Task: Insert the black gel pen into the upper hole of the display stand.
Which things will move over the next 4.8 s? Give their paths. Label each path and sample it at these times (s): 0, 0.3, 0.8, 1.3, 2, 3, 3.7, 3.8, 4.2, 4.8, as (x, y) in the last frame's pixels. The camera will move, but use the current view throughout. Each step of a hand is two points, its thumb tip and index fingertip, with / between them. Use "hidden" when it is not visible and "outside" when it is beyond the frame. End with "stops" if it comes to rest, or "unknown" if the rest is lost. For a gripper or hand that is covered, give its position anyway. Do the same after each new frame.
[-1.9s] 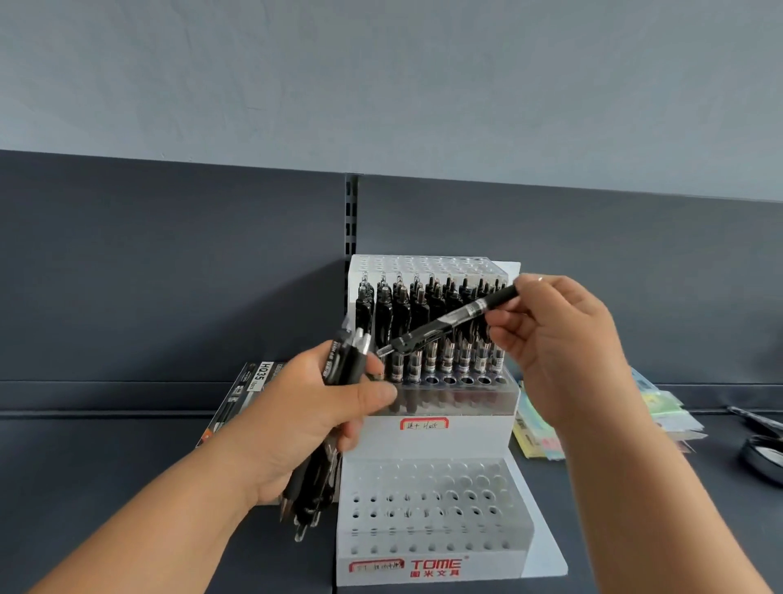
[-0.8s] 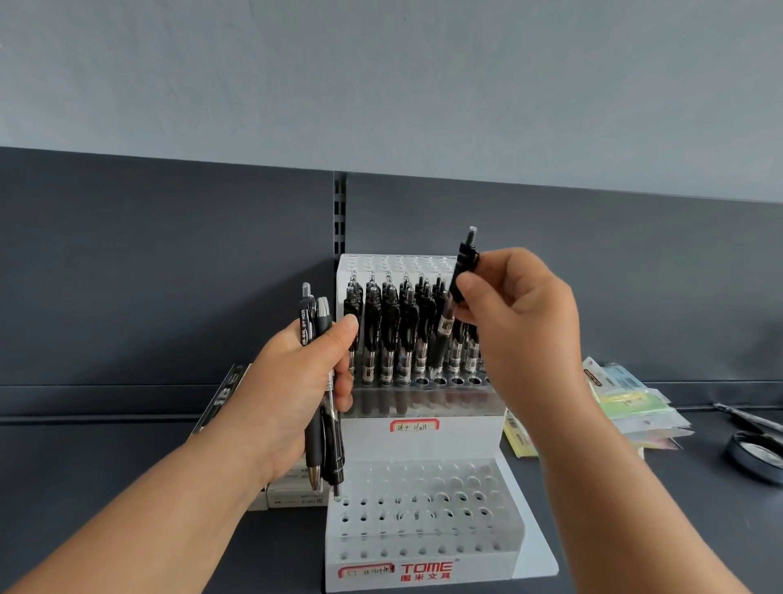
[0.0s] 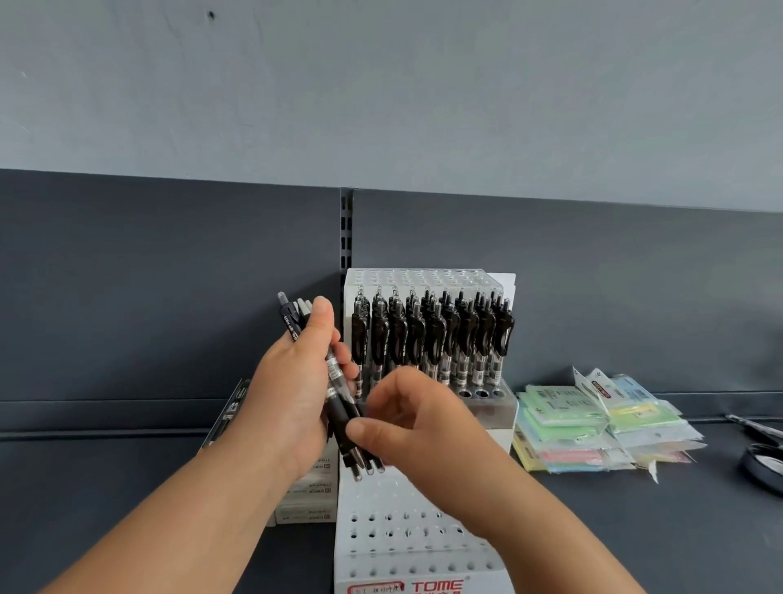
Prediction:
black gel pen: hidden hidden (424, 365) (522, 319) (452, 349) (461, 348) stops
black gel pen: hidden hidden hidden hidden (395, 436) (467, 387) (497, 318) (486, 331) (474, 347) (474, 347)
bunch of black gel pens: (330, 386) (344, 388) (360, 409) (373, 453) (370, 438) (378, 417) (375, 413) (378, 415) (393, 419) hidden
left hand: (324, 292)/(338, 333) (332, 295)/(351, 336) (392, 330)/(381, 346) (399, 389)/(400, 406) (404, 372)/(410, 375) (412, 355)/(409, 373) (393, 354)/(392, 370) (399, 351)/(400, 373) (428, 360)/(436, 384) (439, 370)/(443, 376)
right hand: (344, 423)/(362, 413) (373, 432)/(370, 419) (485, 384)/(476, 377) (550, 273)/(547, 270) (455, 323)/(464, 327) (520, 370)/(512, 371) (501, 295)/(497, 297) (489, 306)/(485, 312) (481, 329)/(485, 326) (553, 334)/(558, 329)

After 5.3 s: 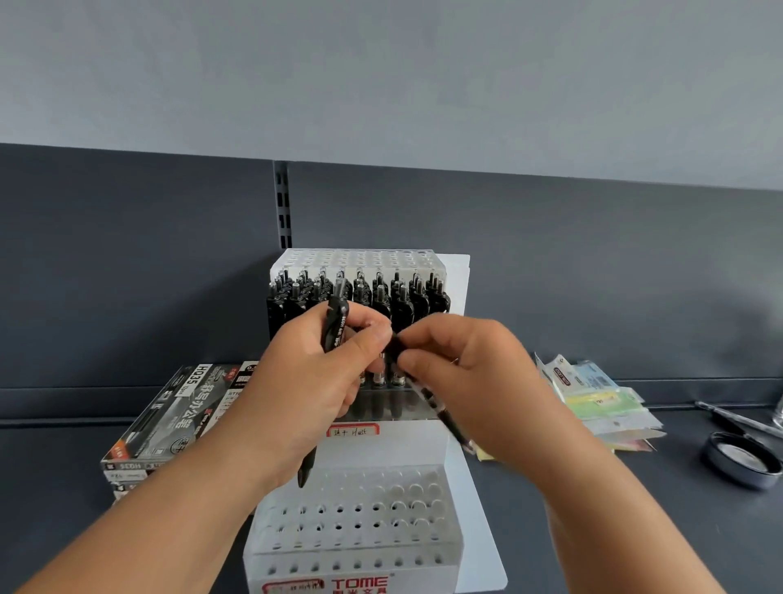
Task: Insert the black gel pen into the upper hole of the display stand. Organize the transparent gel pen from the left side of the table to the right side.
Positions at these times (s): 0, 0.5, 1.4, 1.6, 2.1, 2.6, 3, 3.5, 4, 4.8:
black gel pen: (422, 389) (421, 335) (420, 334) (420, 334) (420, 334) (420, 334) (420, 334) hidden hidden hidden
black gel pen: (323, 377) (306, 398) (454, 331) (467, 313) (440, 336) (438, 336) (438, 336) hidden hidden hidden
left hand: (385, 324)/(387, 328) (328, 325)/(348, 352) (383, 380)/(384, 352) (360, 412)/(360, 369) (319, 450)/(317, 401) (324, 425)/(319, 370) (169, 448)/(137, 355) outside unknown
right hand: (399, 348)/(386, 354) (427, 308)/(425, 312) (472, 286)/(466, 290) (484, 267)/(475, 267) (444, 311)/(448, 323) (446, 316)/(457, 297) (257, 409)/(269, 341) outside unknown

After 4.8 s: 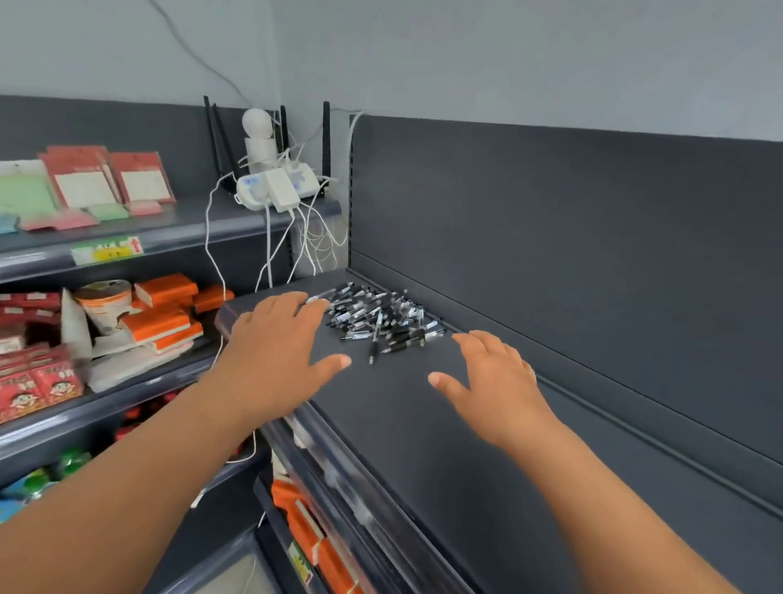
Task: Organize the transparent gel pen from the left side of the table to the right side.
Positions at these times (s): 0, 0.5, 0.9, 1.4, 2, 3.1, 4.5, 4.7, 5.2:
bunch of transparent gel pens: hidden hidden (339, 300) (344, 302) (350, 303) (359, 270) hidden hidden hidden
bunch of transparent gel pens: hidden hidden (407, 328) (398, 321) (396, 326) (432, 306) hidden hidden hidden
left hand: (352, 350)/(327, 291) (351, 280)/(341, 254) (348, 281)/(333, 277) (365, 298)/(358, 287) (368, 297)/(362, 294) (384, 263)/(382, 265) unknown
right hand: (432, 367)/(454, 327) (415, 313)/(444, 318) (412, 314)/(431, 336) (393, 316)/(397, 323) (395, 322)/(398, 321) (422, 300)/(416, 306) unknown

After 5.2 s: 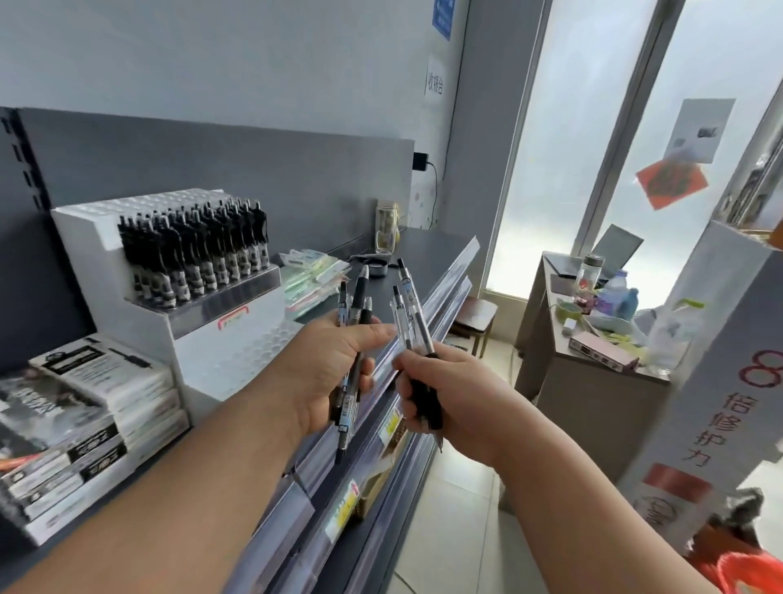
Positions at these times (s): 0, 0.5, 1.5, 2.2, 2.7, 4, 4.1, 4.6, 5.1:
bunch of transparent gel pens: (351, 361) (339, 303) (288, 292) (122, 349) (121, 351) (136, 333) (139, 333) (194, 304) (177, 326)
bunch of transparent gel pens: (417, 349) (374, 292) hidden hidden hidden hidden hidden hidden hidden
transparent gel pen: hidden hidden (330, 253) (225, 300) (217, 336) (248, 311) stops
transparent gel pen: hidden hidden hidden (219, 311) (205, 323) (237, 319) (237, 319) (255, 305) (275, 289)
transparent gel pen: hidden hidden hidden hidden hidden (218, 299) (222, 296) (261, 289) (254, 280)
left hand: (398, 332)/(380, 325) (382, 276)/(363, 285) (313, 270)/(297, 264) (158, 308)/(138, 309) (155, 308)/(137, 311) (166, 301)/(146, 291) (168, 297)/(150, 291) (238, 281)/(209, 268) (193, 277)/(187, 279)
right hand: (395, 354)/(392, 362) (356, 300)/(356, 306) (300, 238)/(305, 235) (202, 286)/(202, 288) (197, 311)/(201, 317) (206, 314)/(215, 321) (208, 313)/(216, 321) (204, 280)/(212, 285) (219, 273)/(228, 284)

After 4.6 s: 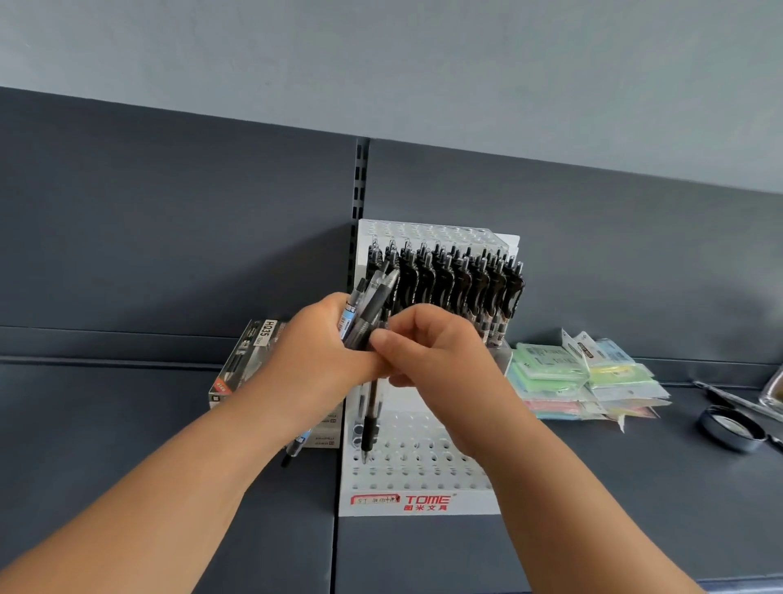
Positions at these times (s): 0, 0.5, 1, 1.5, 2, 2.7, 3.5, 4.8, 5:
bunch of transparent gel pens: (343, 355) (321, 366) (325, 373) (361, 390) (322, 375) (344, 363) (314, 376) (345, 357) (339, 358)
transparent gel pen: (373, 392) (406, 367) (393, 397) (399, 403) stops
transparent gel pen: hidden hidden hidden hidden (435, 311) (434, 363) (418, 375) (414, 401) (414, 401)
transparent gel pen: hidden hidden hidden hidden hidden hidden hidden (436, 313) (475, 320)
left hand: (407, 354)/(384, 325) (370, 325)/(363, 324) (366, 311)/(357, 331) (440, 372)/(422, 343) (388, 335)/(380, 320) (405, 318)/(383, 321) (347, 325)/(342, 328) (374, 273)/(359, 313) (363, 281)/(351, 317)
right hand: (371, 334)/(375, 344) (412, 331)/(410, 348) (391, 344)/(403, 360) (401, 309)/(410, 324) (496, 300)/(501, 292) (431, 340)/(423, 342) (428, 353)/(423, 361) (469, 319)/(473, 305) (500, 312)/(512, 318)

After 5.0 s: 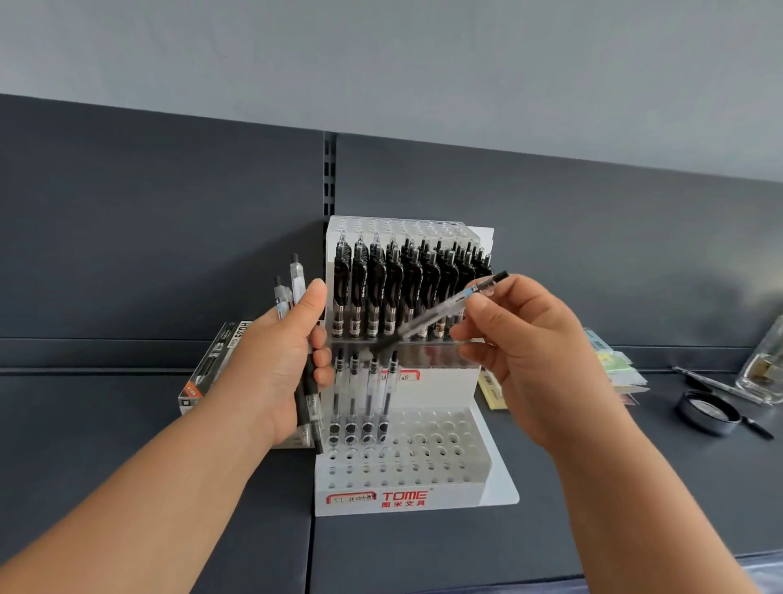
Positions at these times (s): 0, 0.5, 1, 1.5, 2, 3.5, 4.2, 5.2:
bunch of transparent gel pens: (303, 358) (314, 364) (338, 374) (314, 379) (320, 389) (362, 353) hidden hidden
transparent gel pen: (438, 314) (408, 379) (401, 397) stops
transparent gel pen: hidden hidden hidden (444, 344) (418, 397) stops
transparent gel pen: hidden hidden hidden hidden hidden (461, 354) (437, 394) (437, 394)
transparent gel pen: hidden hidden hidden hidden hidden hidden (385, 385) (455, 394)
left hand: (326, 278)/(316, 315) (326, 317)/(327, 336) (373, 338)/(372, 345) (333, 315)/(350, 333) (341, 337)/(349, 351) (380, 311)/(394, 333) (403, 334)/(409, 321) (409, 464)/(390, 397)
right hand: (464, 305)/(475, 310) (415, 356)/(416, 367) (411, 316)/(406, 328) (467, 304)/(454, 297) (425, 369)/(423, 358) (467, 323)/(466, 325) (457, 338)/(453, 347) (466, 360)/(462, 367)

